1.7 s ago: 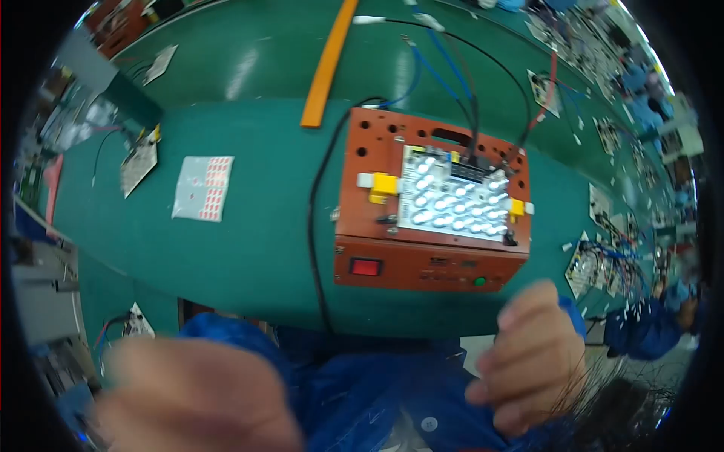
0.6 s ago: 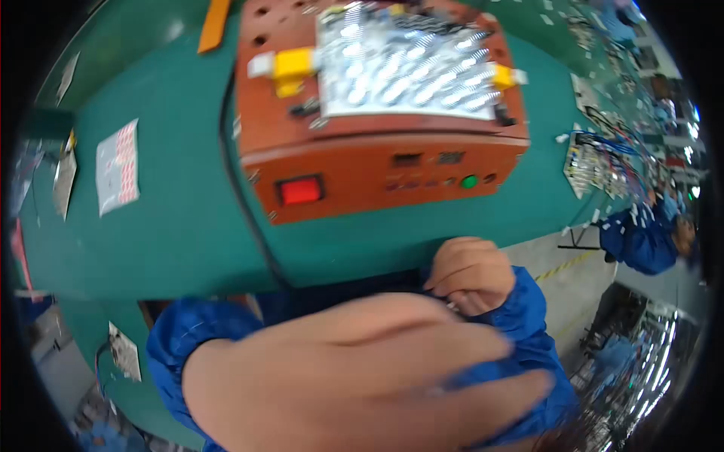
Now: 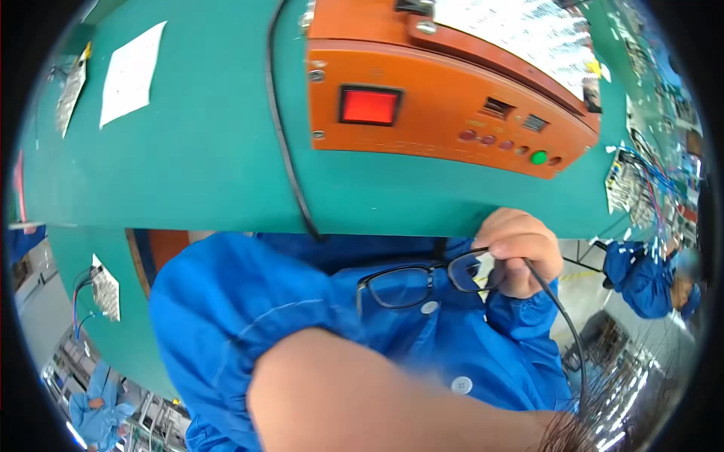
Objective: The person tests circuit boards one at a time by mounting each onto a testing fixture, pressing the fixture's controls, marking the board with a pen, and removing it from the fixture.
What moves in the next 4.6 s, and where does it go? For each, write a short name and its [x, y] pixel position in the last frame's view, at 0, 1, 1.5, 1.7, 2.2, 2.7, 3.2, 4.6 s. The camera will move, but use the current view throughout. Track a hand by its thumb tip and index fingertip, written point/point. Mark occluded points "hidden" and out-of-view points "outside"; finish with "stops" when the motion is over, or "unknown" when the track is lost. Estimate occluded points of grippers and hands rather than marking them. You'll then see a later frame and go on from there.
black-framed eyeglasses: [441, 275] [469, 267] [492, 292] [490, 300] [494, 392] hidden hidden hidden
left hand: [485, 413]/[536, 354] [120, 428]/[127, 341] [381, 324]/[397, 256] [385, 333]/[390, 290] [366, 447]/[384, 414] outside outside [375, 131]/outside
right hand: [512, 265]/[495, 248] [546, 266]/[526, 243] [574, 298]/[551, 272] [576, 323]/[554, 292] [570, 378]/[556, 360] [579, 376]/[565, 354] [628, 388]/[669, 358] [555, 61]/[555, 46]

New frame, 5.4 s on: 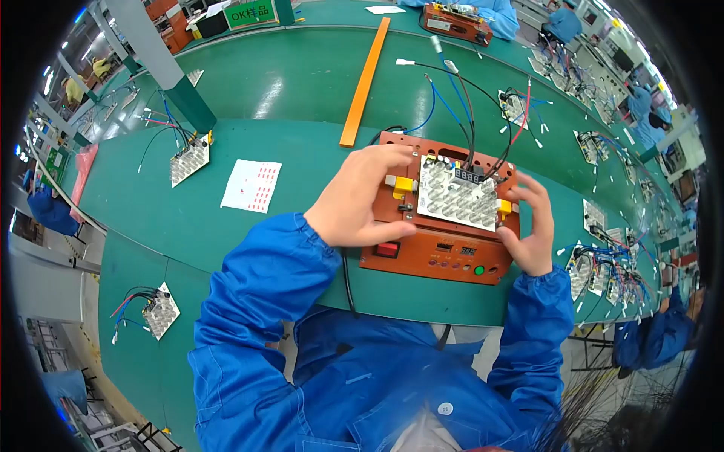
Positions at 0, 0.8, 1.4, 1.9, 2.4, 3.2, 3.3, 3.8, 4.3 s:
blue marker pen: hidden hidden hidden hidden hidden hidden [517, 203] [545, 162] [567, 203]
left hand: [408, 227]/[408, 159] [416, 212]/[416, 193] [409, 222]/[417, 199] [398, 229]/[417, 203] [396, 231]/[415, 206] [400, 243]/[397, 168] [397, 234]/[395, 163] [385, 170]/[382, 151] [398, 205]/[399, 165]
right hand: [511, 221]/[520, 193] [493, 229]/[501, 192] [494, 243]/[498, 226] [508, 247]/[500, 219] [502, 247]/[500, 220] [508, 231]/[518, 212] [510, 228]/[519, 211] [547, 172]/[540, 163] [572, 187]/[561, 178]

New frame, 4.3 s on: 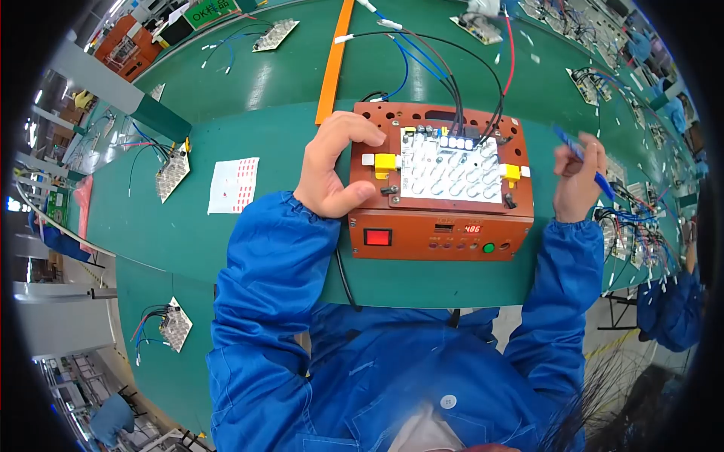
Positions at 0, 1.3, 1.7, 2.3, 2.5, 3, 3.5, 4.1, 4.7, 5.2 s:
blue marker pen: [585, 163] [554, 171] [544, 165] [541, 152] [542, 152] [544, 161] [546, 169] [547, 171] stops
left hand: [376, 192]/[374, 142] [362, 146]/[336, 157] [359, 152]/[341, 156] [365, 140]/[345, 147] [367, 137]/[346, 146] [368, 139]/[346, 149] [363, 140]/[347, 151] [357, 145]/[348, 109] [358, 146]/[353, 108] [359, 145]/[354, 109]
right hand: [589, 144]/[575, 133] [542, 151]/[532, 134] [528, 153]/[522, 134] [524, 133]/[515, 126] [524, 132]/[517, 125] [527, 139]/[520, 130] [528, 149]/[520, 139] stops

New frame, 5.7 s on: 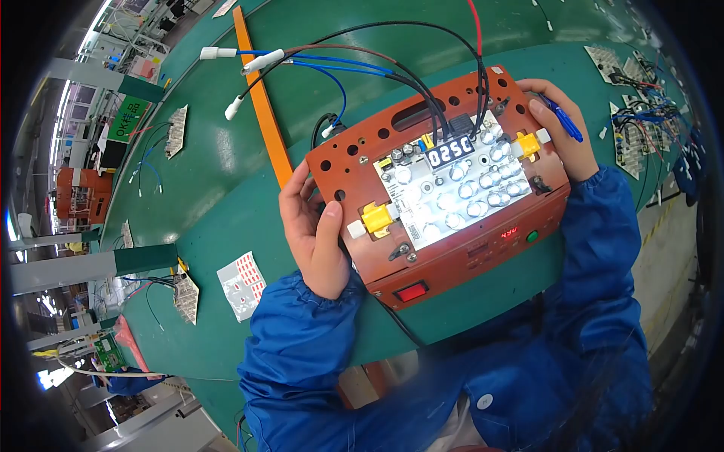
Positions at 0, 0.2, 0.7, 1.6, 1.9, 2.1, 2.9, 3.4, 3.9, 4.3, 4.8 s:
blue marker pen: [563, 118] [563, 118] [564, 120] [564, 119] [564, 119] [564, 119] [563, 119] [570, 120] [622, 157] [516, 355] [529, 327]

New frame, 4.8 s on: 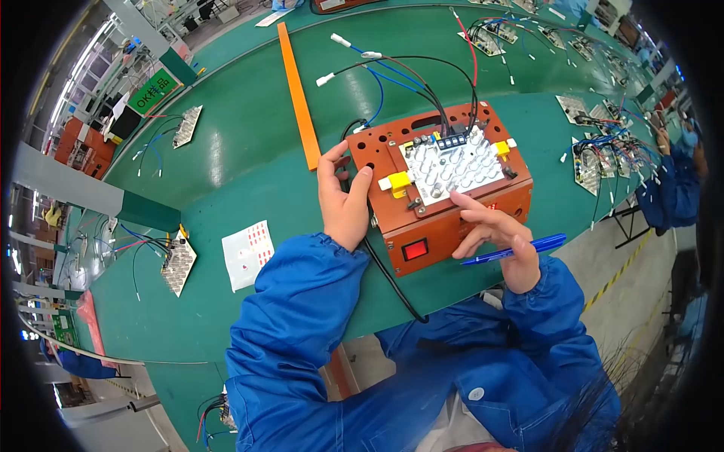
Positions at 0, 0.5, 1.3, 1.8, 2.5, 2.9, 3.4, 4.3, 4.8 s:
blue marker pen: [515, 250] [538, 228] [553, 139] [538, 154] [519, 163] [517, 162] [534, 145] [533, 204] [533, 206]
left hand: [365, 171]/[348, 147] [364, 175]/[345, 149] [473, 214]/[449, 144] [473, 222]/[458, 157] [468, 207]/[439, 145] [467, 210]/[432, 139] [471, 208]/[432, 134] [421, 241]/[401, 185] [417, 247]/[405, 187]
right hand: [520, 232]/[460, 214] [543, 210]/[489, 205] [556, 143]/[519, 122] [517, 189]/[504, 148] [497, 206]/[483, 152] [491, 199]/[479, 145] [513, 165]/[495, 127] [499, 227]/[524, 155] [499, 225]/[525, 156]

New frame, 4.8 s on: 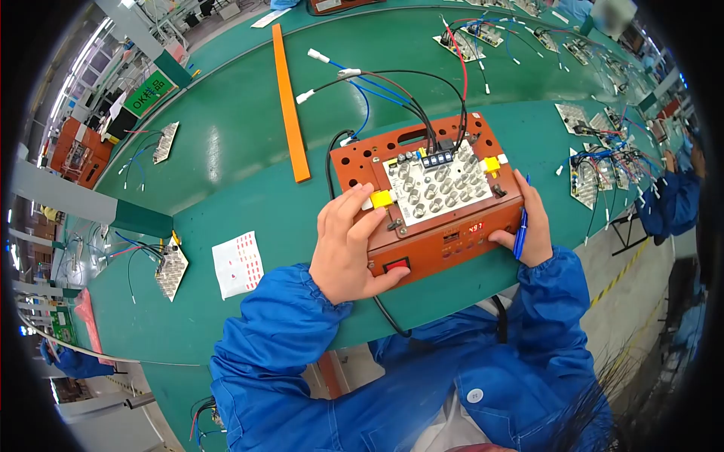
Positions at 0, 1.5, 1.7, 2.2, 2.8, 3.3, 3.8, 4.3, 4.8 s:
white circuit board with display and wires: [438, 183] [438, 183] [438, 183] [438, 183] [438, 183] [443, 179] [256, 106] [234, 124] [234, 117]
blue marker pen: [523, 224] [483, 156] [442, 156] [443, 172] [530, 144] [533, 127] [530, 126] [483, 88] [491, 49]
white circuit board with display and wires: [486, 33] [486, 33] [486, 33] [486, 33] [486, 33] [486, 33] [486, 33] [486, 33] [460, 27]
left hand: [399, 265]/[385, 210] [400, 265]/[380, 214] [400, 266]/[381, 218] [399, 266]/[381, 217] [397, 264]/[376, 212] [428, 216]/[423, 143] [266, 135]/[232, 106] [279, 136]/[261, 119] [271, 135]/[260, 127]
right hand: [486, 242]/[518, 171] [438, 164]/[443, 180] [393, 177]/[423, 178] [395, 186]/[422, 182] [526, 117]/[525, 144] [531, 105]/[522, 118] [527, 105]/[511, 110] [468, 65]/[465, 63] [480, 35]/[479, 32]

